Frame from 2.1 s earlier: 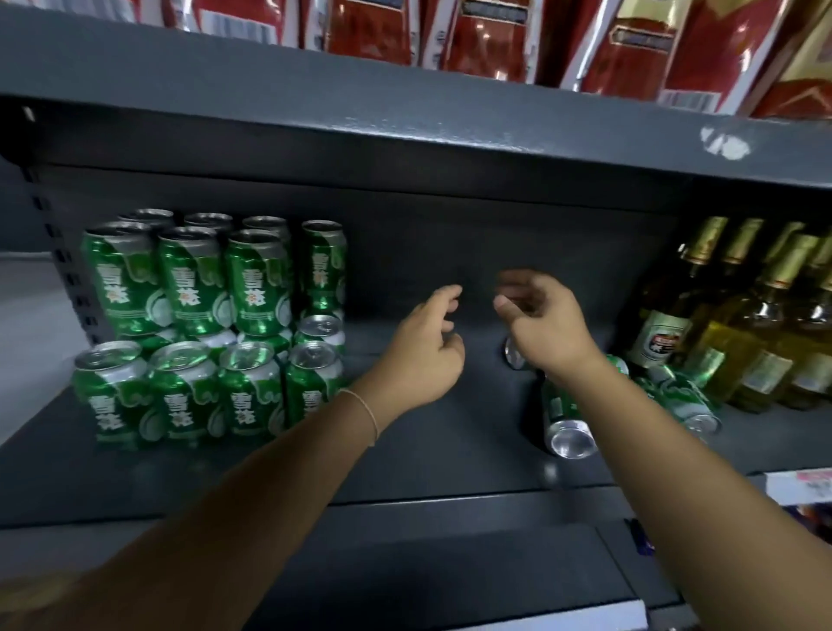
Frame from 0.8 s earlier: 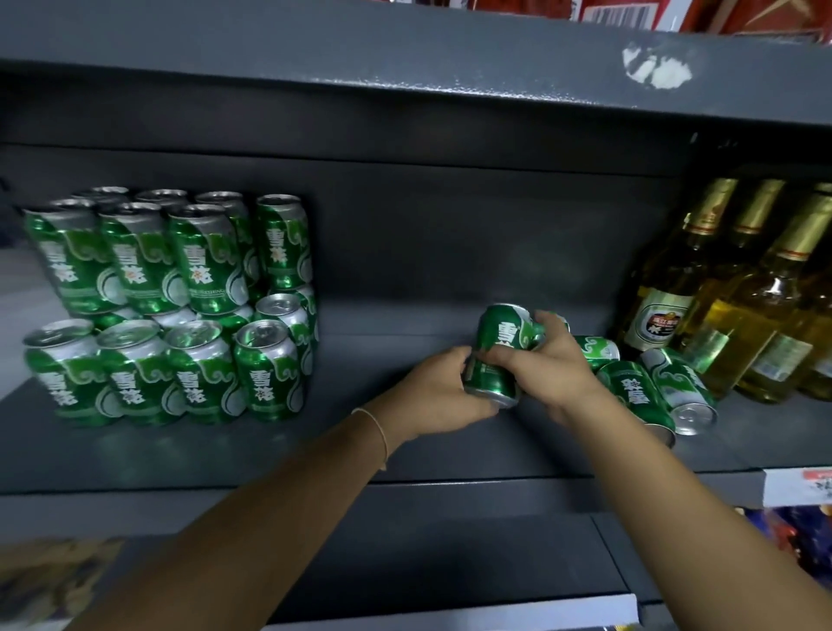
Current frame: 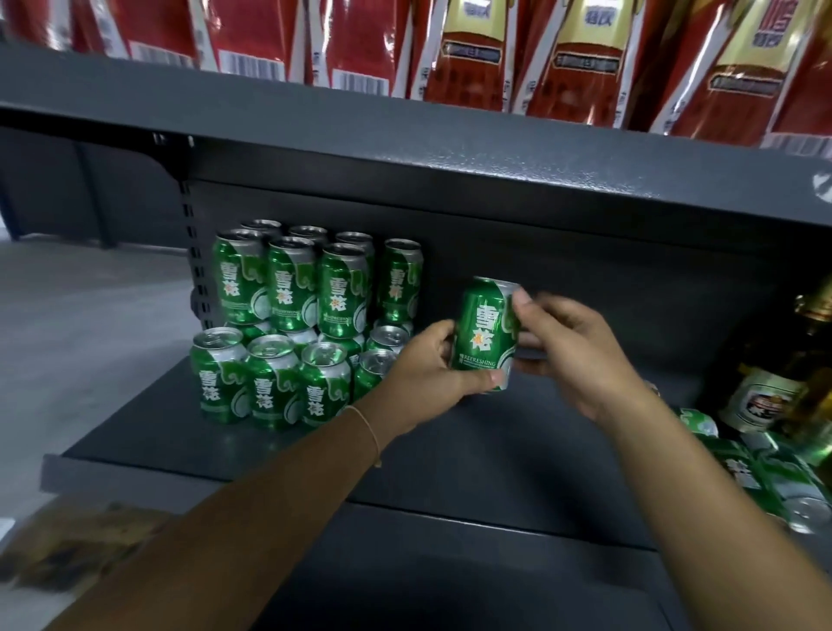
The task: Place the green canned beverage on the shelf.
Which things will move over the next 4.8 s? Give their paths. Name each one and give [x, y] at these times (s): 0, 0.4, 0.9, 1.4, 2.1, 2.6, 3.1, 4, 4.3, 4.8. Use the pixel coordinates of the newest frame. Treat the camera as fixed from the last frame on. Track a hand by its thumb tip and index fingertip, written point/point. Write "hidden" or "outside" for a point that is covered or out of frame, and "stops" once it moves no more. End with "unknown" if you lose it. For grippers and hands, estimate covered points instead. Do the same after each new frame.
green beer can: [485, 332] [421, 306] [392, 293] stops
green beer can: [618, 390] [618, 390] [618, 390] [618, 390] [618, 390] [618, 390] [618, 390] [602, 390] [594, 389] [571, 370]
left hand: [499, 379]/[483, 338] [440, 356]/[412, 301] [339, 347]/[357, 300] [352, 346]/[370, 311] [363, 335]/[377, 313] [479, 343]/[503, 311] [588, 394]/[609, 361] [571, 398]/[589, 383] [555, 404]/[559, 369] [540, 365]/[548, 375]
right hand: [512, 298]/[500, 304] [415, 325]/[434, 290] [388, 301]/[411, 265] [382, 302]/[408, 268] [388, 301]/[418, 268] [534, 324]/[546, 306] [645, 400]/[670, 376] [578, 382]/[618, 384] [577, 382]/[619, 377] [546, 385]/[583, 339]

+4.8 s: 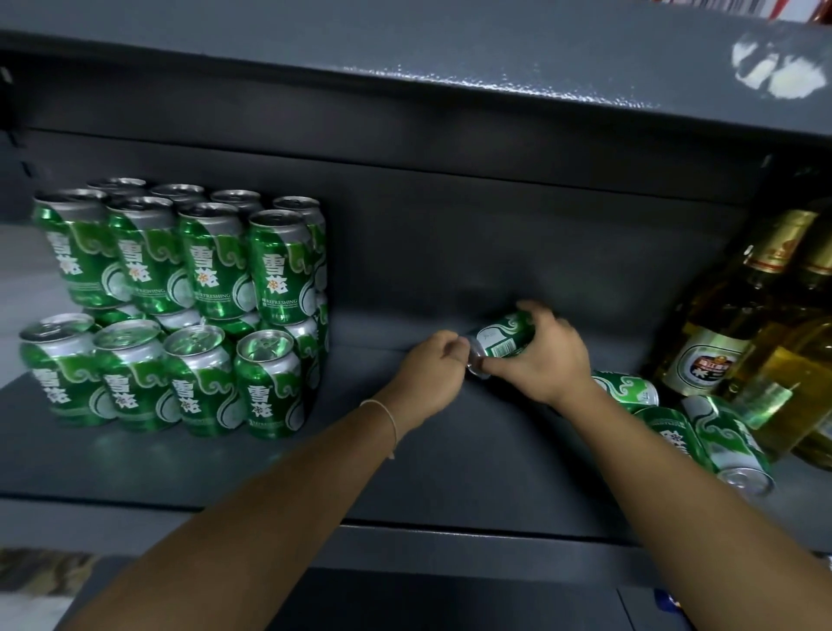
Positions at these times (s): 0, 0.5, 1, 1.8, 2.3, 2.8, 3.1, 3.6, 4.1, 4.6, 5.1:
green beer can: [501, 341] [449, 343] [421, 336] [169, 278] [30, 264] [28, 270] stops
green beer can: [621, 390] [621, 390] [621, 390] [621, 390] [621, 390] [621, 390] [621, 390] [621, 390] [621, 390] [621, 390] [574, 362]
left hand: [463, 338]/[473, 349] [439, 342]/[452, 357] [413, 366]/[394, 323] [98, 334]/[117, 264] outside outside outside outside [43, 296]/[84, 241] [386, 334]/[415, 295] [521, 352]/[540, 323]
right hand: [472, 359]/[518, 306] [435, 396]/[469, 296] [417, 326]/[434, 304] [124, 295]/[178, 254] outside/[39, 240] outside/[86, 221] outside/[52, 243] outside/[74, 246] [202, 265]/[204, 251] [472, 319]/[492, 304] [591, 345]/[615, 354]

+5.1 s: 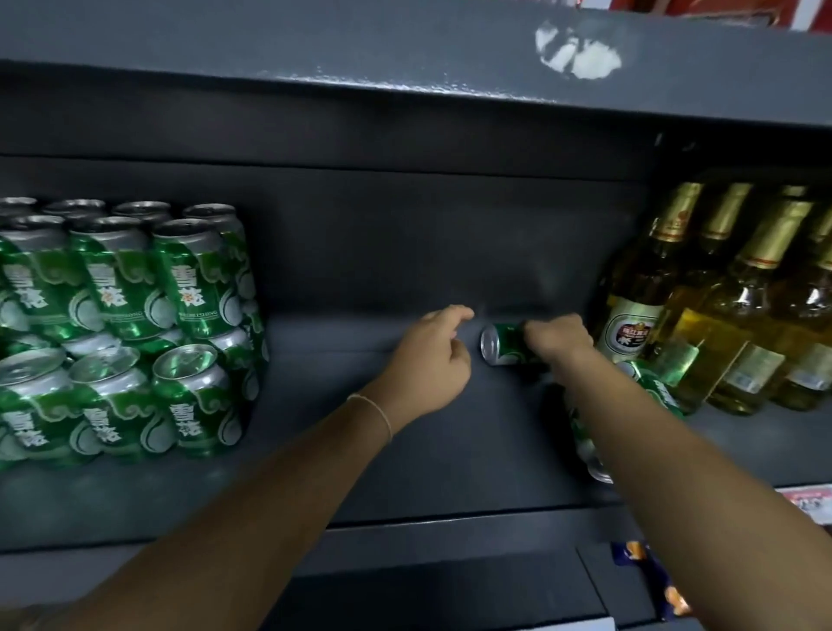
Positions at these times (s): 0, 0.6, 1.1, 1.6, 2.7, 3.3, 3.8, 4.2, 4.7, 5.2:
green beer can: [515, 343] [505, 344] [480, 336] [430, 316] [198, 286] [62, 296] [47, 307] [24, 308] outside outside
left hand: [451, 339]/[468, 309] [476, 358]/[481, 329] [439, 372]/[436, 332] [420, 368]/[396, 341] [114, 368]/[104, 326] outside outside outside outside [280, 334]/[308, 286]
right hand: [524, 325]/[549, 332] [499, 331]/[508, 337] [467, 324]/[511, 310] [385, 314]/[425, 273] [65, 316]/[112, 262] outside/[23, 265] outside/[56, 253] outside/[52, 255] [37, 276]/[78, 240] [359, 292]/[367, 276]

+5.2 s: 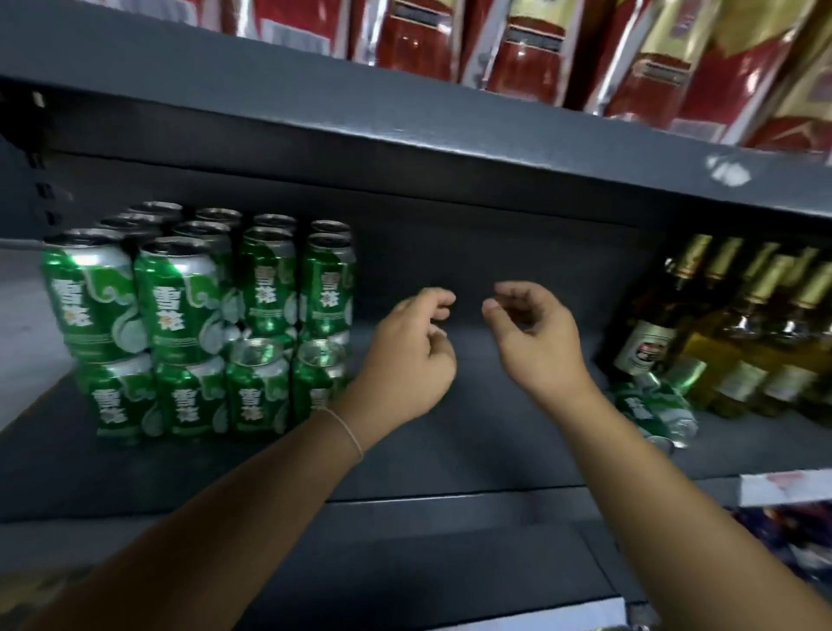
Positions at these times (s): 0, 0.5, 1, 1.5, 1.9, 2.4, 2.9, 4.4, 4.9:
green beer can: [641, 416] [641, 416] [635, 409] [617, 391] [590, 376] [482, 316] [349, 306] [255, 302] [256, 303]
left hand: [434, 331]/[453, 295] [580, 364]/[591, 344] [610, 391]/[615, 372] [590, 412]/[584, 355] [581, 426]/[573, 376] [503, 367]/[471, 329] [382, 353]/[346, 315] [227, 381]/[221, 319] [247, 370]/[256, 327]
right hand: [489, 302]/[493, 290] [629, 381]/[646, 371] [615, 428]/[653, 419] [612, 393]/[632, 361] [602, 370]/[600, 320] [504, 308]/[484, 293] [345, 325]/[356, 290] [224, 308]/[280, 278] [278, 308]/[302, 271]

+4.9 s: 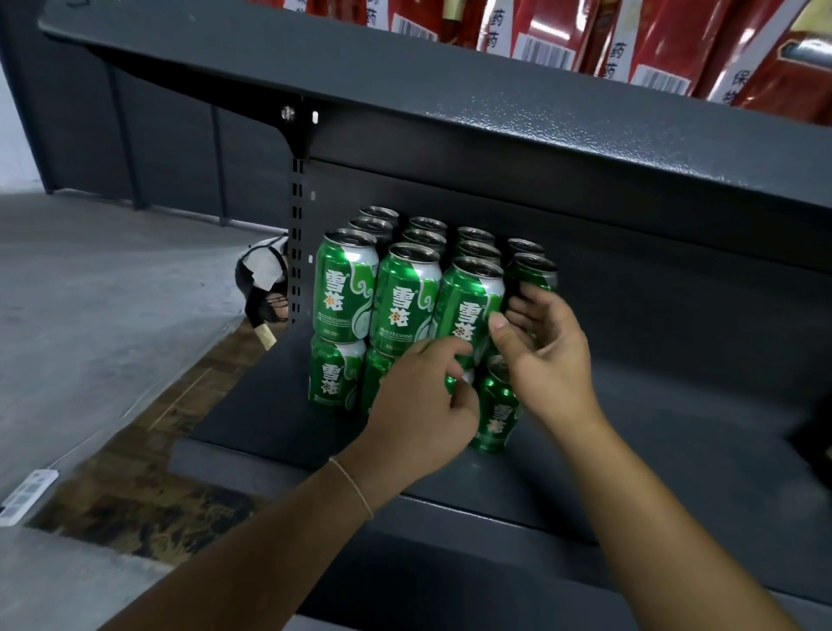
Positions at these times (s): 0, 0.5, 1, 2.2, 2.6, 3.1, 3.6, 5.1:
green beer can: outside outside hidden [825, 454] [743, 411] [636, 362] [548, 329] [527, 328]
left hand: [466, 378]/[475, 337] [658, 405]/[671, 368] outside outside/[778, 390] [787, 480]/[755, 433] [683, 422]/[624, 356] [539, 385]/[509, 324] [521, 395]/[506, 331]
right hand: [490, 322]/[514, 290] [717, 384]/[723, 366] outside outside outside/[787, 358] [652, 380]/[670, 317] [543, 340]/[573, 297] [523, 341]/[547, 295]

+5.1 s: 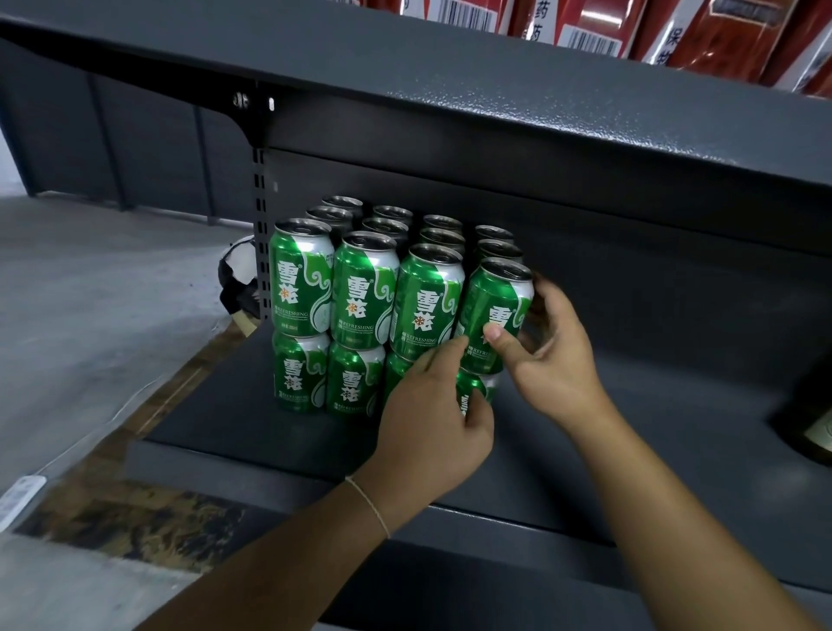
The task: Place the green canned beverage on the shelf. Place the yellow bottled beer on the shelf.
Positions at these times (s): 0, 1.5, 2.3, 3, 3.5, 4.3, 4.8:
yellow beer bottle with gold foil neck: outside outside outside [826, 387] [650, 343] [576, 325] [574, 321]
left hand: [483, 385]/[468, 319] outside outside outside/[801, 408] [684, 397]/[638, 356] [597, 367]/[562, 336] [592, 381]/[551, 351]
right hand: [487, 329]/[512, 281] outside outside [822, 400]/outside [662, 341]/[670, 323] [590, 284]/[589, 277] [575, 276]/[607, 280]

